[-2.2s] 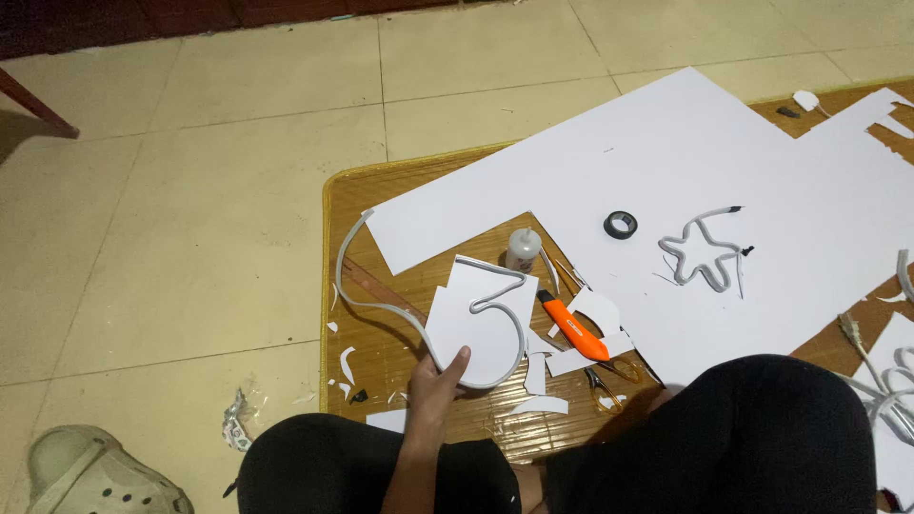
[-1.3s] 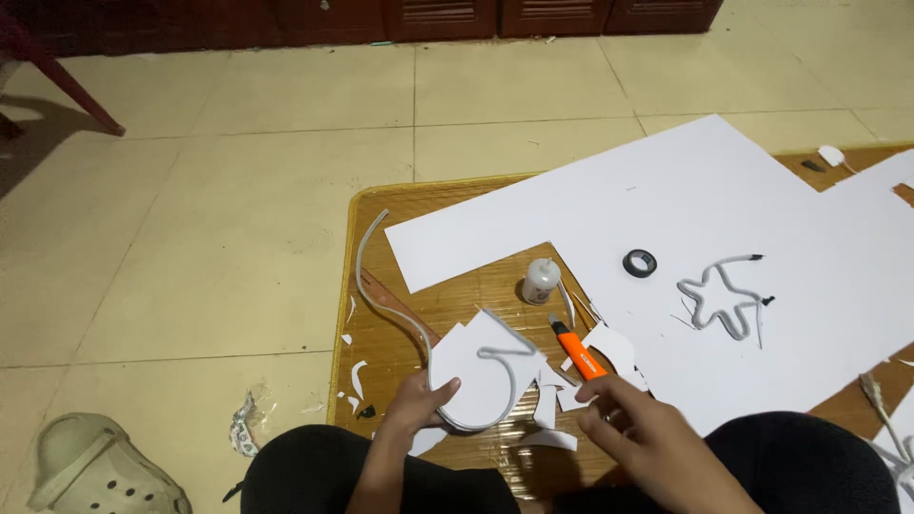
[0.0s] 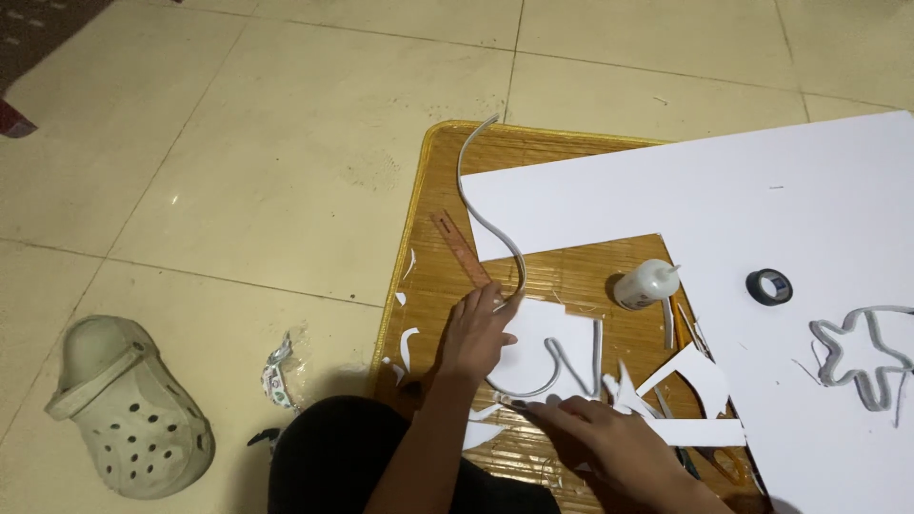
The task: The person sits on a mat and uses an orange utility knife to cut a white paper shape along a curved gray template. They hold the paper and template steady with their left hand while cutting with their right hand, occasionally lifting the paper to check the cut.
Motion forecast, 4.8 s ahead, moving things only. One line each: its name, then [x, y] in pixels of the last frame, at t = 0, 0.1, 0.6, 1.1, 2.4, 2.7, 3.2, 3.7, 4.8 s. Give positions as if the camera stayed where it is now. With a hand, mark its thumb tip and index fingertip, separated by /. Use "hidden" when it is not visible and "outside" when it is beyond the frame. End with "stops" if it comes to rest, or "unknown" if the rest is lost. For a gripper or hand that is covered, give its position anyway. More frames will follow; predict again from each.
orange utility knife: [564, 418] [566, 417] [613, 353] [596, 356] [574, 412] [555, 414] stops
left hand: [512, 339]/[521, 296] [519, 347]/[528, 303] [509, 376]/[531, 321] [530, 317]/[523, 285] [497, 370]/[515, 326] [498, 369]/[515, 330] [493, 368]/[514, 331] [489, 366]/[513, 328] [511, 384]/[514, 322]
right hand: [578, 459]/[541, 402] [576, 456]/[534, 401] [598, 373]/[600, 342] [584, 375]/[585, 367] [590, 445]/[550, 403] [579, 448]/[529, 402] [583, 433]/[521, 397] [558, 436]/[516, 397] [562, 436]/[514, 395]

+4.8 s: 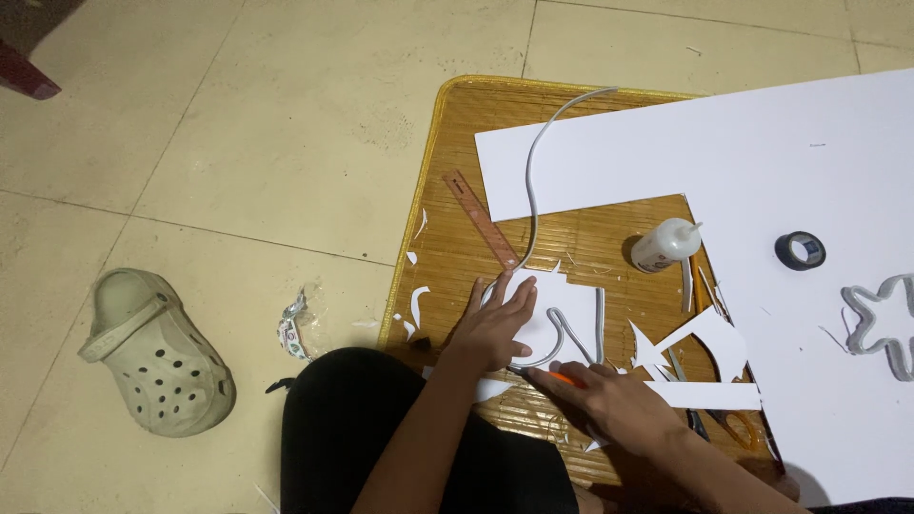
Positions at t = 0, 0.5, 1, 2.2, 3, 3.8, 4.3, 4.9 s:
orange utility knife: [567, 380] [564, 377] [567, 377] [571, 370] [572, 369] [578, 362] [581, 357] [581, 351]
right hand: [577, 405]/[528, 363] [567, 398]/[529, 363] [575, 401]/[531, 364] [581, 389]/[541, 365] [598, 392]/[551, 370] [595, 380]/[548, 362] [606, 365]/[592, 377] [615, 349]/[564, 359]

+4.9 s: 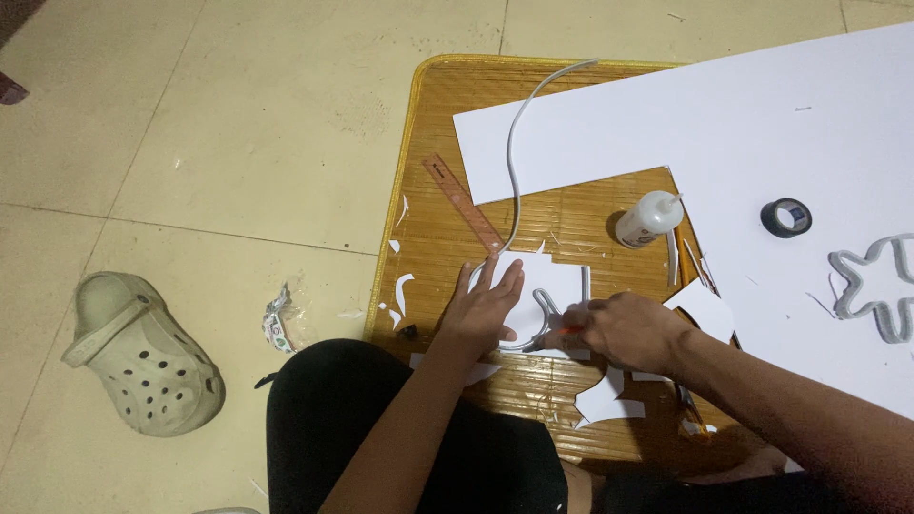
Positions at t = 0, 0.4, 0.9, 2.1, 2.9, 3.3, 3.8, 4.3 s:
right hand: [607, 326]/[555, 339] [603, 329]/[591, 337] [605, 338]/[558, 342] [589, 349]/[552, 346] [582, 351]/[546, 346] [588, 344]/[568, 349] [588, 346]/[583, 354] [587, 349]/[575, 352]

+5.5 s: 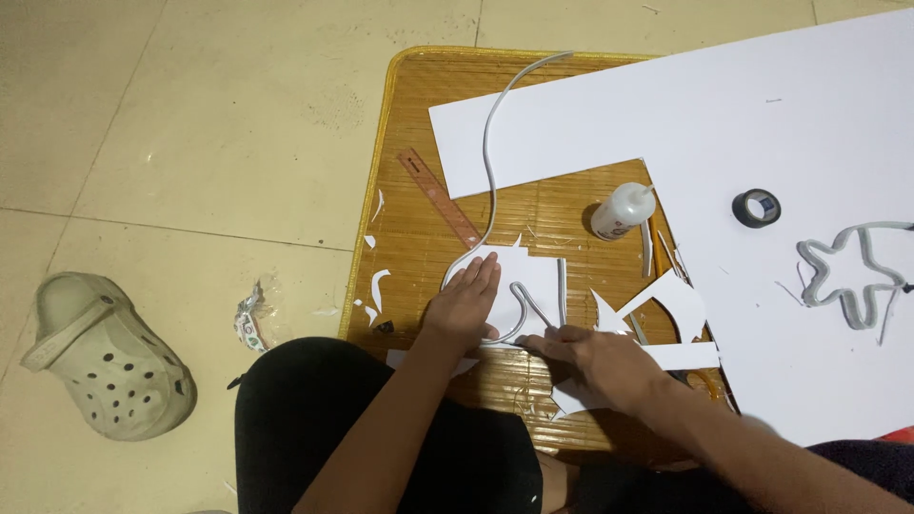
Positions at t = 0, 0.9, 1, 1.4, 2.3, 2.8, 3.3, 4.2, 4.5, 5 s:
white paper shape with curved gray strip: [508, 296] [512, 297] [513, 298] [514, 291] [527, 301] [524, 284] [525, 285] [520, 296] [514, 296] [502, 297]
orange utility knife: [563, 347] [580, 368] [581, 372] [587, 378] [646, 393] [646, 393] [646, 393] [646, 393] [646, 393] [620, 384]
left hand: [496, 337]/[497, 268] [497, 333]/[497, 266] [497, 335]/[497, 266] [504, 327]/[501, 263] [475, 285]/[471, 280] [466, 272]/[471, 276] [466, 275]/[468, 275] [464, 278]/[467, 275] [454, 270]/[463, 270] [449, 263]/[459, 265]
right hand: [567, 380]/[530, 346] [574, 398]/[544, 353] [577, 402]/[546, 353] [591, 404]/[560, 356] [539, 348]/[530, 349] [548, 346]/[541, 339] [563, 340]/[540, 345] [581, 365]/[597, 347] [645, 341]/[634, 352] [627, 386]/[618, 355]

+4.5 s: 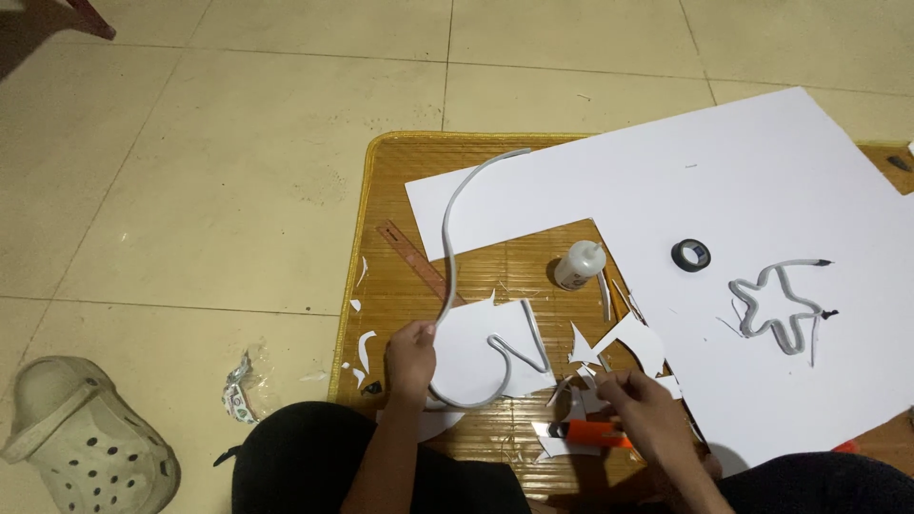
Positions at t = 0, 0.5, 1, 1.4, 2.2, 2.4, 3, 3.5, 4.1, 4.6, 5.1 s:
orange utility knife: [598, 433] [588, 426] [585, 402] [564, 388] [557, 391] [546, 392] [539, 391] stops
left hand: [427, 330]/[435, 330] [421, 324]/[431, 325] [421, 324]/[430, 324] [440, 328]/[438, 317] [481, 388]/[467, 318] [494, 394]/[481, 326] [482, 393]/[482, 331] stops
right hand: [604, 383]/[596, 394] [597, 428]/[585, 399] [580, 395]/[573, 383] [557, 401]/[551, 394] [566, 403]/[537, 383] [551, 408]/[524, 386] [548, 407]/[513, 386] [544, 409]/[509, 383] [541, 410]/[508, 385] [542, 402]/[511, 382] [530, 394]/[517, 390]

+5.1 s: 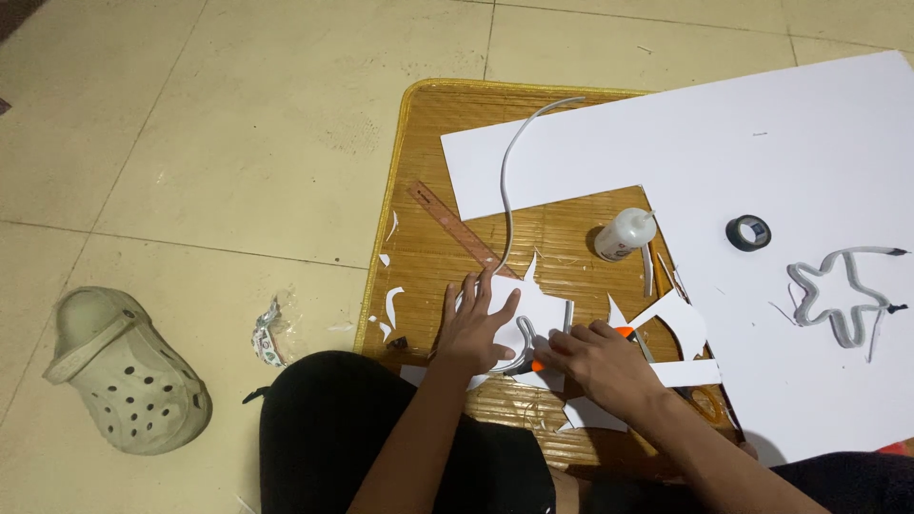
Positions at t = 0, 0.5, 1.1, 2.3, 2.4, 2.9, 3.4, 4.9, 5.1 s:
white paper shape with curved gray strip: [521, 328] [521, 323] [515, 326] [571, 288] [575, 289] [577, 289] [580, 292] [536, 310] [527, 313]
orange utility knife: [568, 353] [563, 349] [573, 368] [661, 418] [661, 418] [661, 418] [661, 418] [653, 376] [655, 346]
left hand: [515, 353]/[517, 294] [513, 351]/[520, 294] [516, 344]/[514, 291] [503, 310]/[508, 304] [507, 311]/[513, 306] [511, 309]/[517, 303] [512, 312]/[519, 307] [479, 305]/[485, 299] [475, 289]/[484, 280]
right hand: [561, 361]/[547, 356] [558, 372]/[543, 348] [568, 387]/[548, 360] [629, 322]/[605, 339] [627, 323]/[606, 338] [622, 325]/[608, 335] [625, 328]/[605, 337] [645, 364]/[659, 362] [658, 333]/[643, 334]

